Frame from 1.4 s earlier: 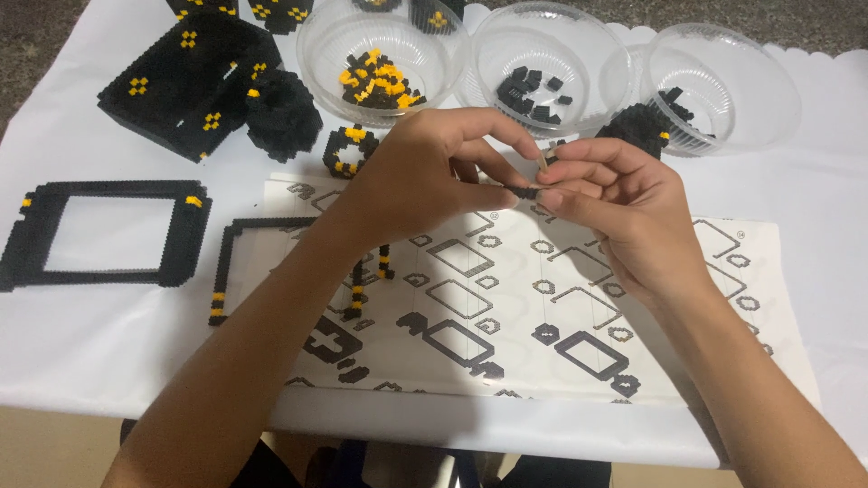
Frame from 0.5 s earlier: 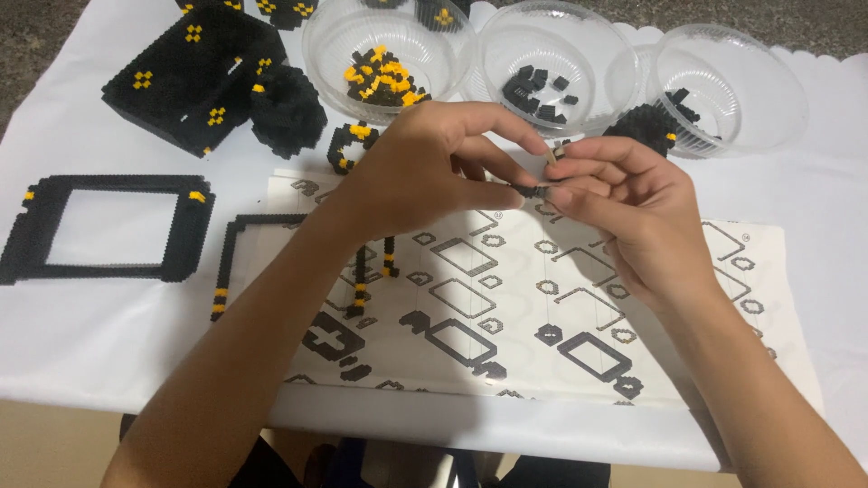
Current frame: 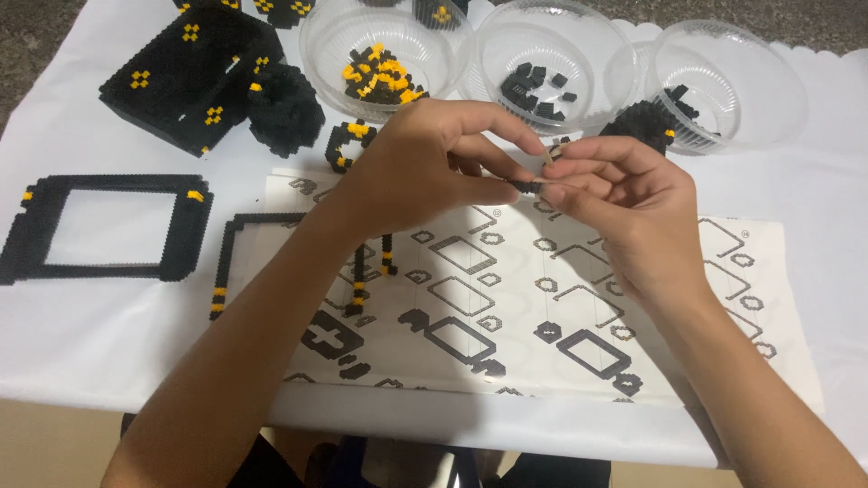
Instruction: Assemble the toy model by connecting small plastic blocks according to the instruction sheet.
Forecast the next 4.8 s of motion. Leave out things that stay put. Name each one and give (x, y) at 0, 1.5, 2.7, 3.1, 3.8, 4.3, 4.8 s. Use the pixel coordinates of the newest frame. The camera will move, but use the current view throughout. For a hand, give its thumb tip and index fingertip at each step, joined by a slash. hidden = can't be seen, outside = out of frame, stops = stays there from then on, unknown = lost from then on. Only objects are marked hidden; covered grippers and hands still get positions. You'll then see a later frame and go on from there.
L-shaped black block frame with yellow-striped tip: (387, 249) (393, 270) (440, 235) (438, 235) (464, 240) (430, 235) (471, 243)
small white plastic hammer: hidden hidden (524, 221) (512, 226) (444, 228) (480, 236) (460, 225)
left hand: (515, 196)/(538, 157) (534, 223)/(540, 176) (491, 286)/(496, 237) (463, 292)/(484, 241) (398, 288)/(417, 249) (429, 312)/(461, 261) (398, 299)/(430, 242)
right hand: (553, 198)/(567, 158) (536, 223)/(541, 187) (537, 262)/(537, 239) (540, 264)/(536, 238) (532, 261)/(525, 237) stops

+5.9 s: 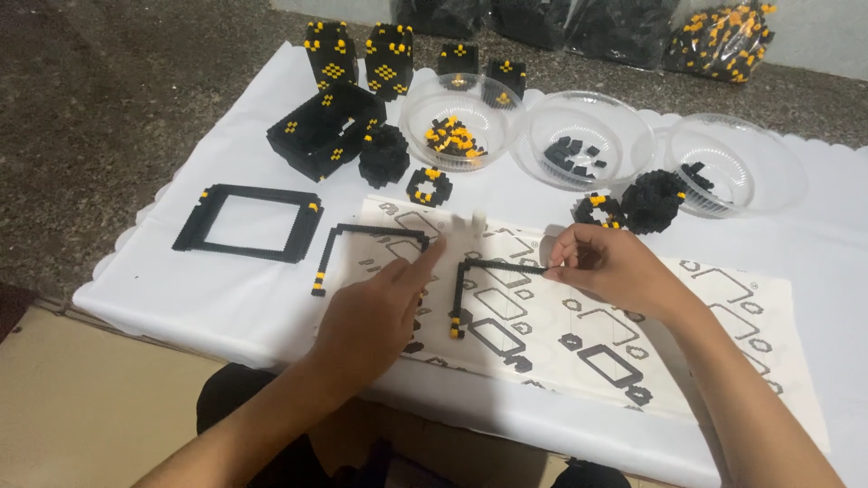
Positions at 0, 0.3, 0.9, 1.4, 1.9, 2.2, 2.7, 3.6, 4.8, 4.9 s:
L-shaped black block frame with yellow-striped tip: (486, 264) (486, 262) (483, 263) (495, 257) (539, 221) (547, 169) (541, 162) (544, 163) (441, 79) (438, 81)
small white plastic hammer: (457, 236) (445, 262) (433, 304) (429, 302) (450, 251) (440, 267) stops
left hand: (417, 292)/(439, 245) (389, 328)/(423, 268) (374, 382)/(411, 329) (369, 388)/(409, 329) (425, 268)/(435, 246) (545, 197)/(516, 154) (517, 150)/(521, 153) (514, 148)/(529, 142) (398, 93)/(417, 83) (398, 95)/(417, 83)
right hand: (558, 278)/(551, 269) (552, 271)/(560, 270) (551, 273)/(558, 271) (568, 264)/(578, 267) (609, 230)/(616, 207) (626, 191)/(646, 179) (640, 183)/(647, 171) (656, 187)/(659, 176) (473, 119)/(474, 118) (470, 125)/(467, 121)

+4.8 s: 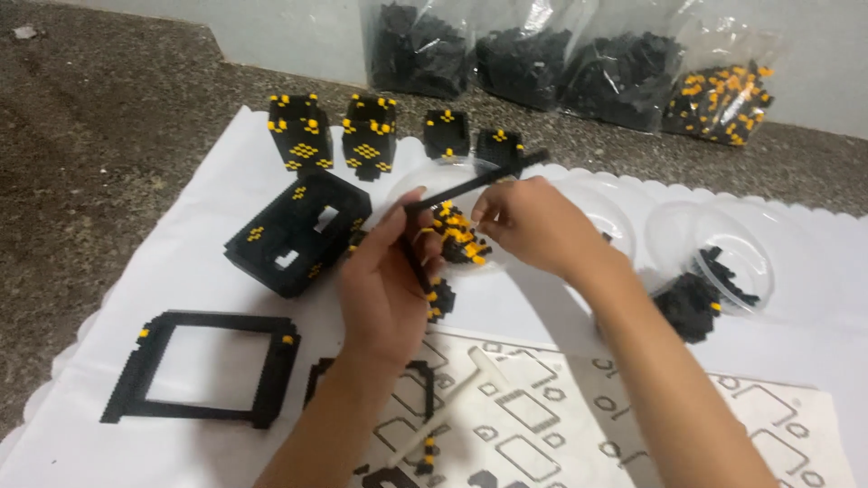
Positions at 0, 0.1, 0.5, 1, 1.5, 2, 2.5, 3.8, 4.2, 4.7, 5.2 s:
L-shaped black block frame with yellow-striped tip: (448, 194) (441, 193) (435, 187) (520, 253) (578, 339) (520, 463) (538, 432) (553, 434) stops
small black block: hidden hidden hidden (556, 280) (606, 335) (587, 353) (604, 331) (582, 336) stops
left hand: (396, 215)/(417, 194) (397, 216)/(416, 194) (410, 216)/(422, 201) (479, 251)/(487, 238) (534, 323)/(548, 305) (576, 369)/(583, 347) (568, 347)/(583, 327) (580, 346)/(588, 327) (582, 345)/(586, 322) (581, 344)/(585, 324) (586, 350)/(587, 331)
right hand: (481, 226)/(481, 220) (475, 225)/(470, 216) (464, 238)/(461, 224) (572, 283)/(561, 273) (620, 348)/(612, 326) (580, 369)/(580, 378) (619, 342)/(602, 336) (599, 353)/(596, 335) (604, 349)/(614, 330) (604, 349)/(613, 337) (603, 353)/(610, 336)

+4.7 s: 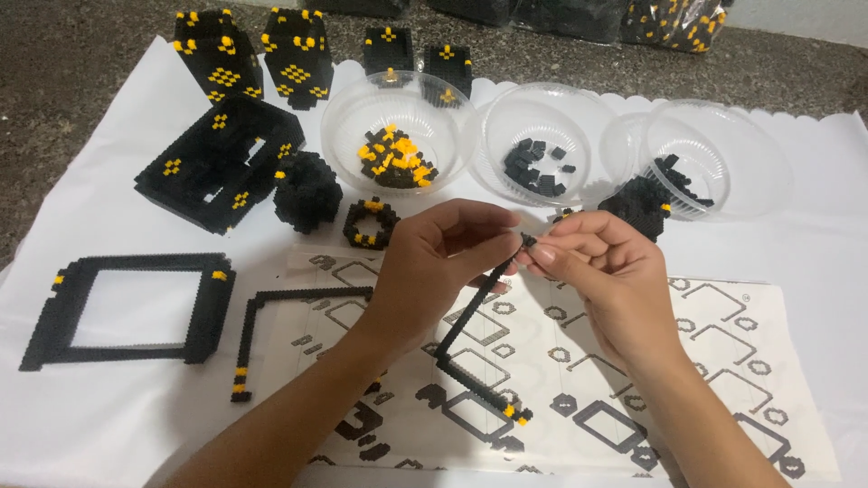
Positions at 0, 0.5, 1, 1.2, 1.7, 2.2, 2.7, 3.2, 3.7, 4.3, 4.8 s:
L-shaped black block frame with yellow-striped tip: (464, 317) (464, 323) (471, 331) (473, 334) (475, 336) (459, 327) (484, 352) (484, 352) (482, 344) (497, 359) (502, 351)
small white plastic hammer: hidden hidden hidden hidden hidden hidden hidden hidden (415, 303) (520, 357) (518, 355)
small black block: (529, 241) (527, 245) (527, 244) (527, 243) (527, 244) (528, 251) (543, 354) stops
left hand: (511, 242)/(518, 223) (516, 247)/(520, 230) (515, 244)/(520, 227) (514, 241)/(521, 226) (516, 247)/(521, 226) (517, 249)/(519, 233) (517, 297)/(530, 276) (484, 273)/(477, 257) (387, 320)/(393, 293) (504, 407)/(522, 402) (502, 408)/(494, 388)
right hand: (543, 253)/(552, 239) (542, 256)/(548, 239) (541, 255)/(547, 238) (542, 255)/(546, 239) (541, 255)/(546, 239) (541, 265)/(538, 232) (561, 263)/(547, 259) (526, 338)/(517, 323) (529, 351)/(525, 344) (540, 333)/(582, 333) (555, 341)/(559, 341)

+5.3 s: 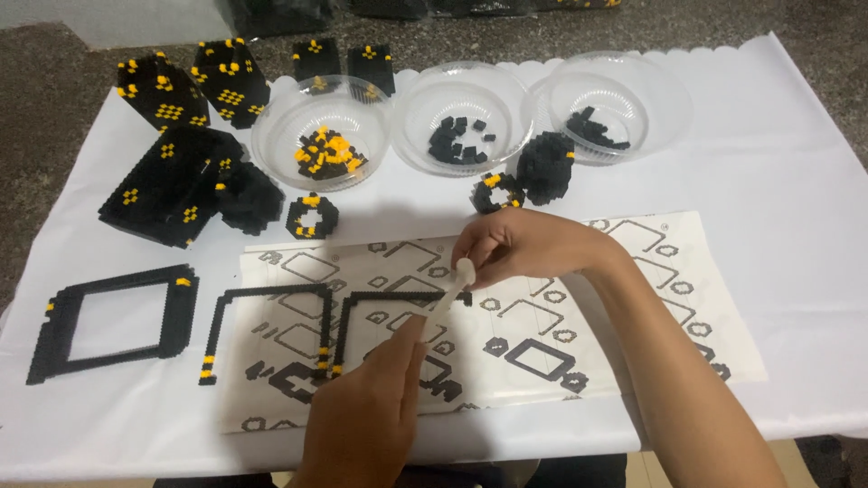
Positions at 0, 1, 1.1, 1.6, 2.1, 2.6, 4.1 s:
L-shaped black block frame with yellow-striped tip: (380, 296) (377, 295) (375, 293) (379, 293) (392, 294) (414, 348) (397, 153)
small white plastic hammer: (446, 301) (429, 303) (419, 289) (415, 286) (396, 236) (414, 184) (397, 236)
small black block: (467, 300) (467, 300) (466, 300) (480, 299) hidden hidden (510, 153)
left hand: (421, 358)/(424, 321) (403, 363)/(409, 309) (393, 362)/(396, 301) (392, 346)/(395, 293) (366, 270)/(383, 241) (381, 192)/(404, 186) (352, 168)/(367, 168)
right hand: (469, 287)/(468, 293) (468, 288)/(455, 276) (469, 286)/(454, 273) (485, 293)/(475, 275) (470, 308)/(458, 287) (476, 311)/(454, 287) (515, 155)/(529, 126)

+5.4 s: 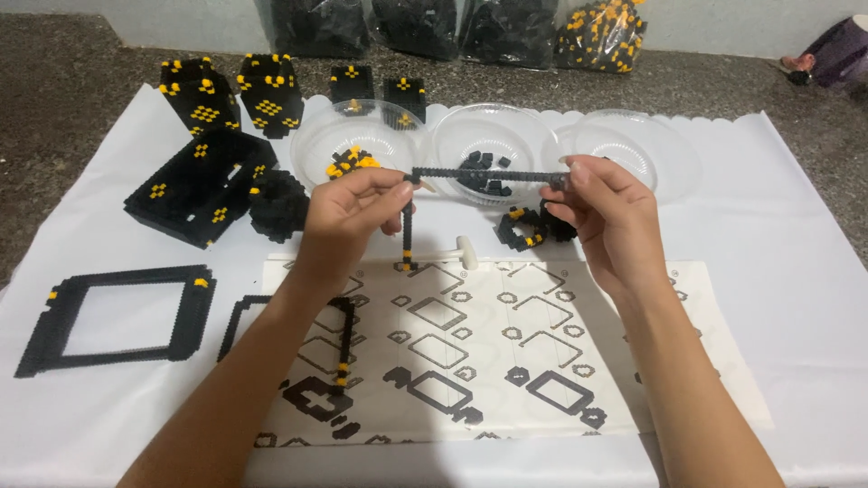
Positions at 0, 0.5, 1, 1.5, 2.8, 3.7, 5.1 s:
L-shaped black block frame with yellow-striped tip: (450, 172) (421, 155) (478, 282) (472, 292) (472, 292) (511, 295) (398, 306)
small black block: (560, 183) (536, 159) (559, 316) (556, 309) (556, 309) (552, 308) hidden
small black block: hidden hidden hidden hidden hidden (591, 159) (549, 174)
left hand: (405, 186)/(414, 187) (374, 167)/(384, 173) (455, 287)/(469, 274) (471, 248)/(470, 244) (612, 183)/(625, 182) (548, 296)/(553, 267) (507, 235)/(516, 230)
right hand: (576, 172)/(566, 167) (654, 136)/(623, 149) (733, 135)/(705, 155) (710, 137)/(708, 143) (718, 158)/(711, 138) (594, 175)/(585, 161) (552, 188)/(541, 176)

